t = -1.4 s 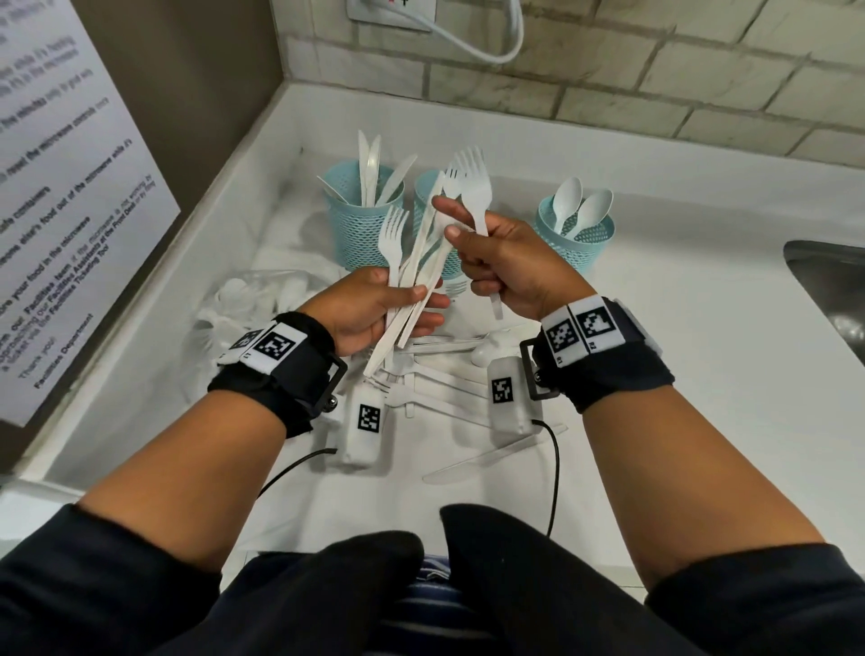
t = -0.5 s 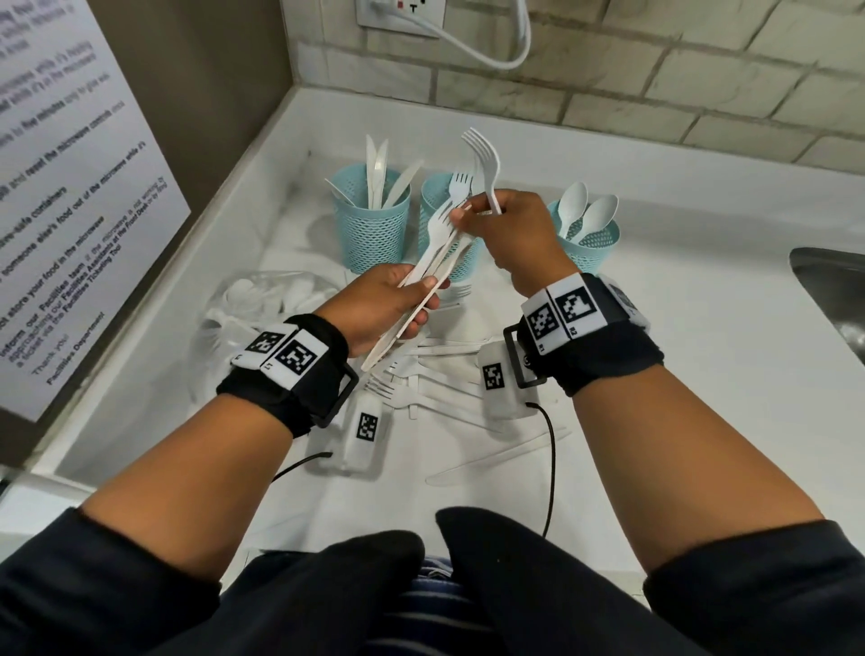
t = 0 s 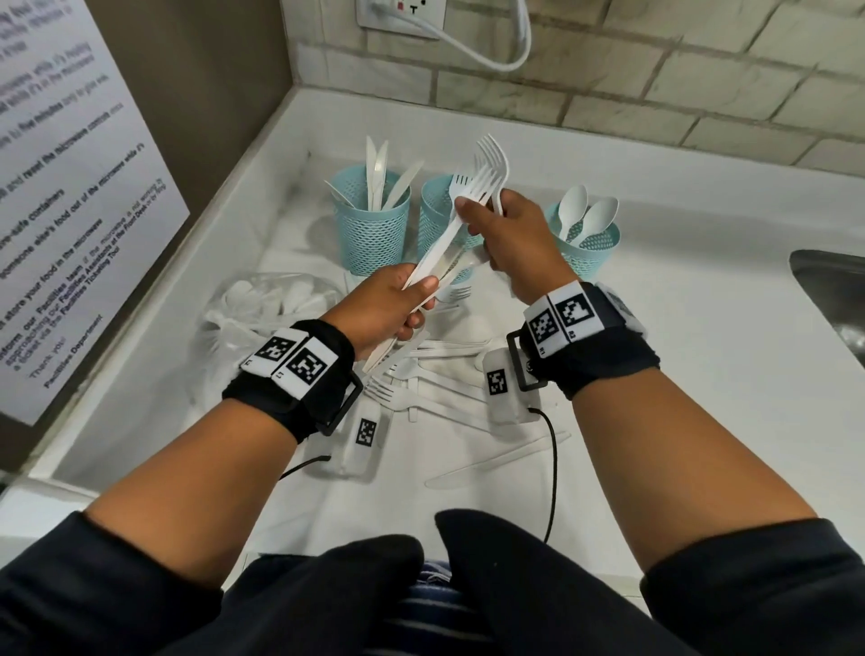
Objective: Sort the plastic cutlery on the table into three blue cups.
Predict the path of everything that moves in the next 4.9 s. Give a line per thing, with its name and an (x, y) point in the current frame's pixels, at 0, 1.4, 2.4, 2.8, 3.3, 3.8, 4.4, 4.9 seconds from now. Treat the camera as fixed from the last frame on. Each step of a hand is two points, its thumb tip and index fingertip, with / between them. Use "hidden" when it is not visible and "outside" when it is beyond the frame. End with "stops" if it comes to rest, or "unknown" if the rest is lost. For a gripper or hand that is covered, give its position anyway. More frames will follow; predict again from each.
bunch of white plastic knives: (420, 304) (396, 253) (398, 250) (396, 246) (403, 248) (413, 243) (405, 256) (416, 241)
white plastic spoon: hidden (413, 265) (412, 254) (421, 245) (485, 227) (477, 249) (469, 258) (478, 233)
white plastic spoon: hidden hidden (401, 215) (391, 216) (402, 223) (421, 215) (436, 238) (470, 240)
left hand: (435, 277)/(439, 289) (411, 268)/(415, 260) (399, 249)/(415, 246) (400, 244)/(415, 241) (398, 263)/(412, 249) (403, 281)/(405, 237) (436, 249)/(408, 257) (428, 253)/(423, 259)
right hand: (461, 201)/(466, 211) (467, 135)/(488, 109) (411, 209)/(424, 204) (428, 220)/(429, 214) (472, 126)/(471, 156) (432, 154)/(469, 165) (426, 213)/(456, 194) (470, 193)/(468, 198)

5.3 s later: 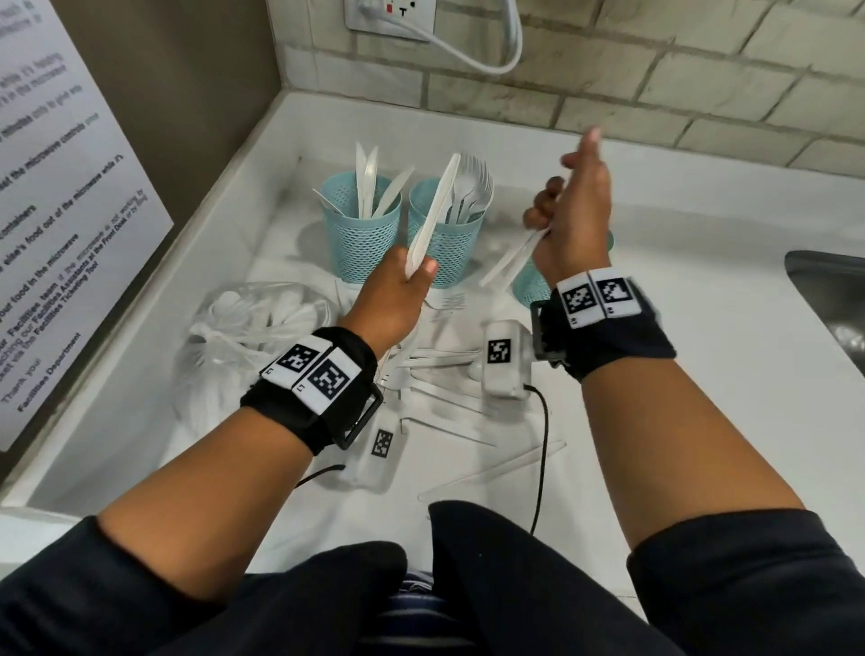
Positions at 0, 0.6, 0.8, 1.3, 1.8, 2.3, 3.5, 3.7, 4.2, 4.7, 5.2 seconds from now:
bunch of white plastic knives: (420, 243) (429, 233) (428, 234) (429, 236) (423, 241) (405, 276) (398, 252) (395, 247) (413, 172) (385, 146) (367, 191)
blue mesh cup of spoons: (551, 271) (551, 271) (548, 263) (526, 262) (533, 283) stops
left hand: (435, 253)/(431, 268) (425, 239)/(436, 261) (423, 239)/(435, 263) (421, 240)/(434, 263) (414, 253)/(431, 257) (423, 253)/(430, 238) (363, 233)/(377, 227) (368, 237)/(381, 234) (358, 263)/(367, 265) (388, 339)/(374, 307) (404, 365)/(379, 322)
right hand: (592, 137)/(564, 164) (676, 128)/(659, 158) (633, 153)/(623, 178) (599, 148)/(583, 174) (603, 118)/(620, 93) (419, 160)/(443, 199) (377, 251)/(386, 285) (367, 250)/(389, 291) (399, 159)/(382, 170) (370, 156)/(361, 149) (394, 144)/(390, 121)

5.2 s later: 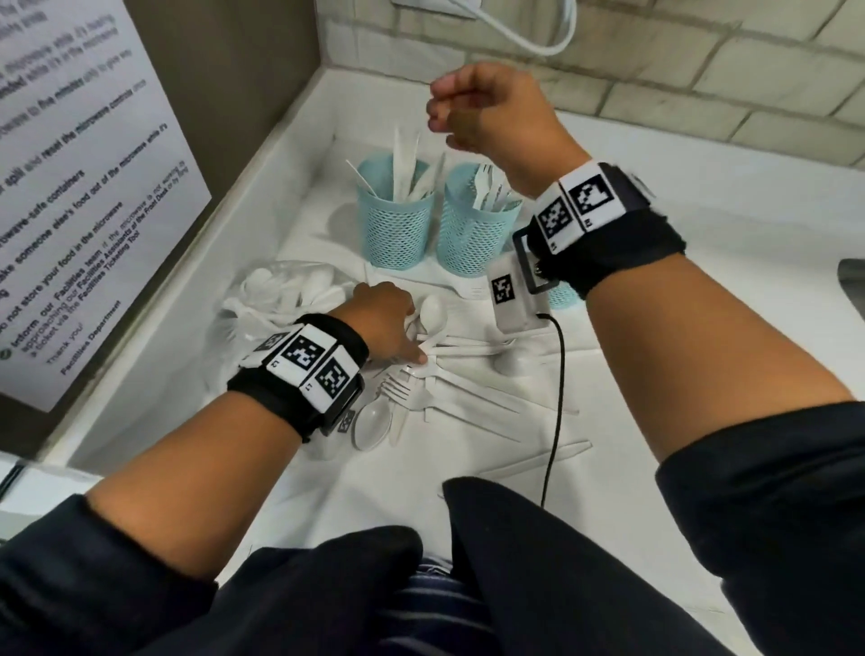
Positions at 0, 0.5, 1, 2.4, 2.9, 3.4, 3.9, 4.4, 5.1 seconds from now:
pair of white plastic forks: (453, 402) (453, 402) hidden (465, 287) (430, 298) (424, 297) (435, 299) (426, 296) (431, 286)
white plastic spoon: (527, 360) (527, 360) (523, 346) hidden (518, 370) (533, 304) (482, 301) (494, 281) (642, 145)
white plastic knife: hidden hidden hidden hidden (506, 371) (499, 295) (463, 316) (452, 313) (457, 301)
white plastic knife: hidden hidden hidden hidden (498, 354) (481, 269) (459, 283) (454, 280) (462, 267)
left hand: (431, 354)/(407, 308) (428, 376)/(398, 317) (512, 490)/(517, 397) (486, 271)/(496, 273) (443, 257)/(457, 254) (430, 259)/(444, 260) (449, 271)/(456, 256) (443, 262)/(452, 253) (449, 241)/(458, 235)
right hand: (438, 124)/(435, 99) (543, 360)/(538, 325) (527, 355)/(535, 333) (501, 410)/(532, 378) (509, 390)/(520, 384) (499, 309)/(495, 310) (454, 292)/(448, 322) (473, 268)/(462, 287) (649, 141)/(670, 120)

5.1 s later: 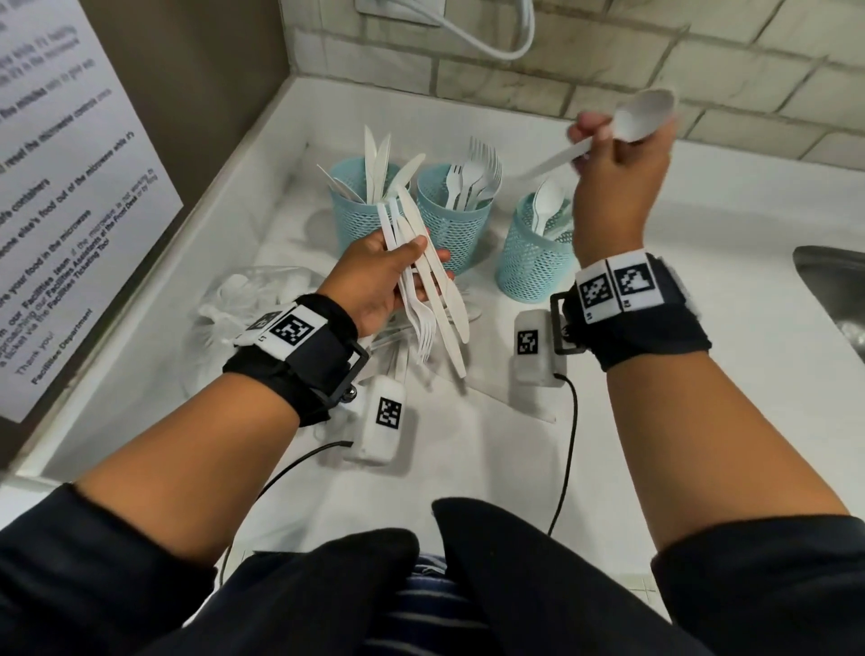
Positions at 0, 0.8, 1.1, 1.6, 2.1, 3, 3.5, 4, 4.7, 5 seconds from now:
pair of white plastic forks: (406, 284) (400, 270) (383, 271) (395, 283) (396, 278) (353, 267) (340, 268) (332, 247) (410, 215) (480, 164)
white plastic spoon: (597, 141) (578, 206) hidden hidden hidden hidden hidden hidden hidden hidden
white plastic knife: (432, 298) (433, 277) (425, 277) (435, 293) (430, 295) (419, 107) (402, 99) hidden hidden hidden
white plastic knife: (435, 264) (431, 246) (434, 257) (514, 180) (455, 268) (429, 110) (406, 96) hidden hidden hidden
left hand: (422, 239)/(430, 233) (415, 233)/(418, 219) (385, 217)/(389, 210) (410, 228)/(428, 223) (401, 216)/(426, 223) (342, 203)/(372, 207) (315, 197)/(355, 211) (324, 216)/(340, 178) (371, 206)/(373, 202) (393, 233)/(395, 229)
right hand: (605, 138)/(623, 117) (448, 232)/(453, 240) (451, 277)/(465, 282) (546, 162)/(545, 170) (403, 274)/(418, 273) (426, 88)/(418, 73) (401, 77)/(393, 69) (363, 117)/(372, 100) (442, 191)/(449, 190) (533, 96)/(529, 100)

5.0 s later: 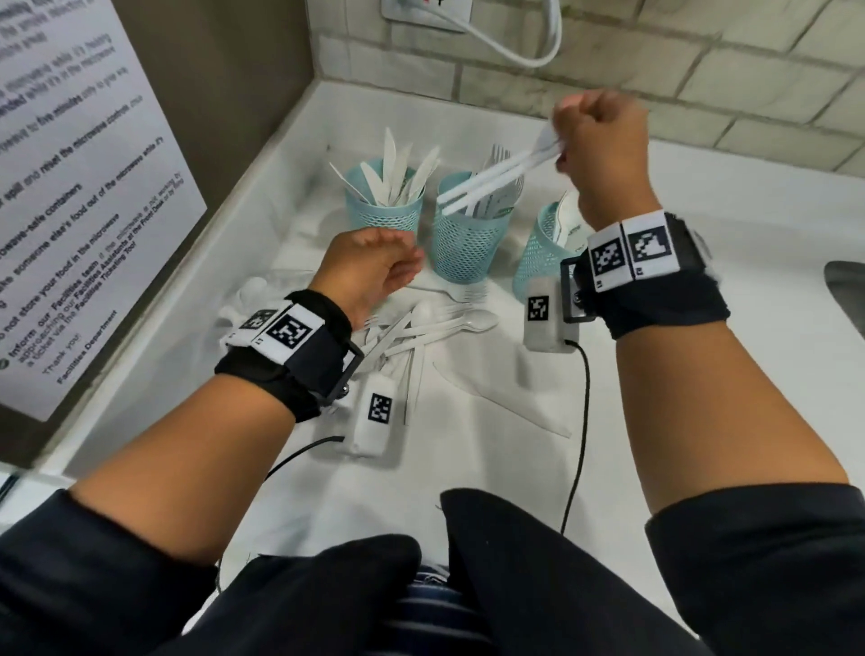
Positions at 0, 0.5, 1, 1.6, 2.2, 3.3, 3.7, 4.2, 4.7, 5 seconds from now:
pair of white plastic forks: (503, 173) (486, 190) hidden hidden hidden hidden hidden hidden hidden hidden
white plastic fork: hidden hidden hidden hidden (423, 302) (404, 267) (434, 275) (429, 274) (417, 304) (419, 321)
white plastic fork: (439, 288) (439, 288) hidden hidden (466, 319) (458, 322) (484, 293) (479, 300) (493, 259) (482, 300)
pair of white plastic spoons: (446, 329) (446, 329) (446, 329) (452, 333) (473, 332) (469, 337) (493, 304) (487, 314) (492, 265) (484, 308)
white plastic spoon: hidden hidden hidden hidden (445, 373) (445, 373) (445, 373) (445, 373) (425, 302) (426, 309)
left hand: (413, 241)/(415, 237) (365, 259)/(377, 255) (405, 301)/(397, 294) (441, 367)/(403, 328) (441, 328)/(411, 337) (420, 260)/(425, 268) (449, 264)/(457, 277) (443, 250)/(454, 272) (441, 267)/(447, 276) (440, 276)/(438, 281)
right hand: (559, 106)/(556, 110) (502, 168)/(495, 172) (445, 290)/(427, 280) (468, 316)/(460, 311) (481, 335)/(487, 316) (471, 349)/(490, 342) (487, 315)/(497, 306) (480, 325)/(494, 317) (480, 267)/(472, 269) (465, 304)/(450, 311)

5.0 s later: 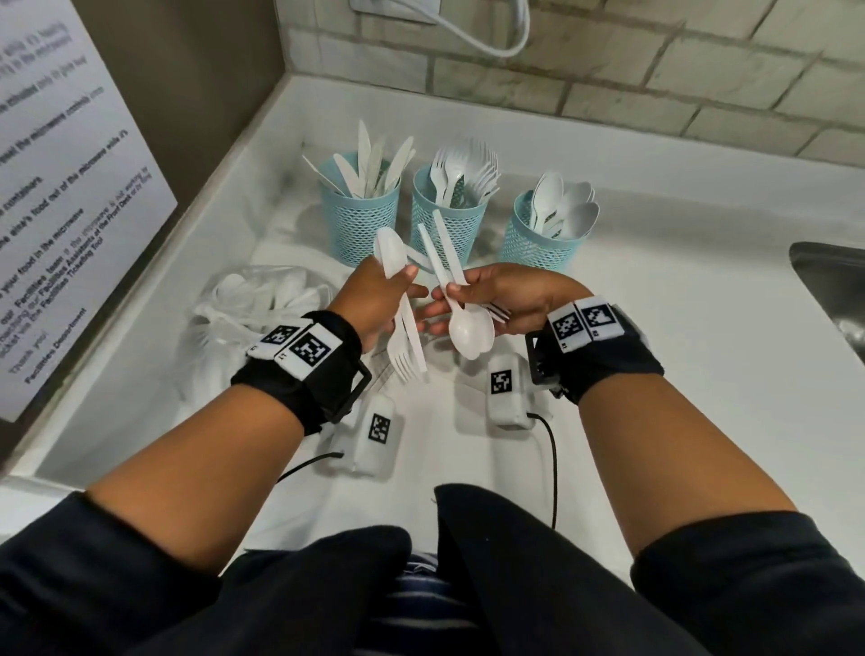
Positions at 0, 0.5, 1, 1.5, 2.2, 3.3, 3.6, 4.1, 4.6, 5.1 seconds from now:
white plastic fork: (399, 311) (403, 310) (403, 311) (396, 307) (383, 306) (396, 322) (381, 263) (376, 239) (387, 242) (505, 245)
white plastic fork: (459, 287) (448, 305) (442, 293) (451, 220) (467, 214) (494, 218) (521, 260) (508, 295) (495, 293) (552, 237)
pair of white plastic spoons: (454, 287) (431, 310) (431, 308) (426, 296) (418, 294) (433, 308) (412, 238) (403, 211) (383, 213) (382, 224)
white plastic spoon: (404, 298) (400, 283) (396, 281) (392, 276) (377, 273) (405, 274) (357, 225) (344, 207) (324, 218) (322, 214)
left hand: (418, 266)/(416, 271) (430, 276)/(408, 267) (422, 278)/(390, 257) (417, 276)/(416, 259) (403, 271)/(401, 250) (427, 276)/(427, 257) (386, 217)/(372, 198) (371, 192)/(354, 173) (349, 202)/(332, 191) (350, 203)/(336, 182)
right hand: (443, 292)/(428, 300) (425, 293)/(419, 321) (436, 301)/(440, 321) (472, 230)/(479, 227) (491, 210)/(499, 202) (524, 183)/(516, 179) (494, 209)/(515, 215) (481, 257)/(453, 264) (445, 268)/(455, 274) (544, 203)/(540, 193)

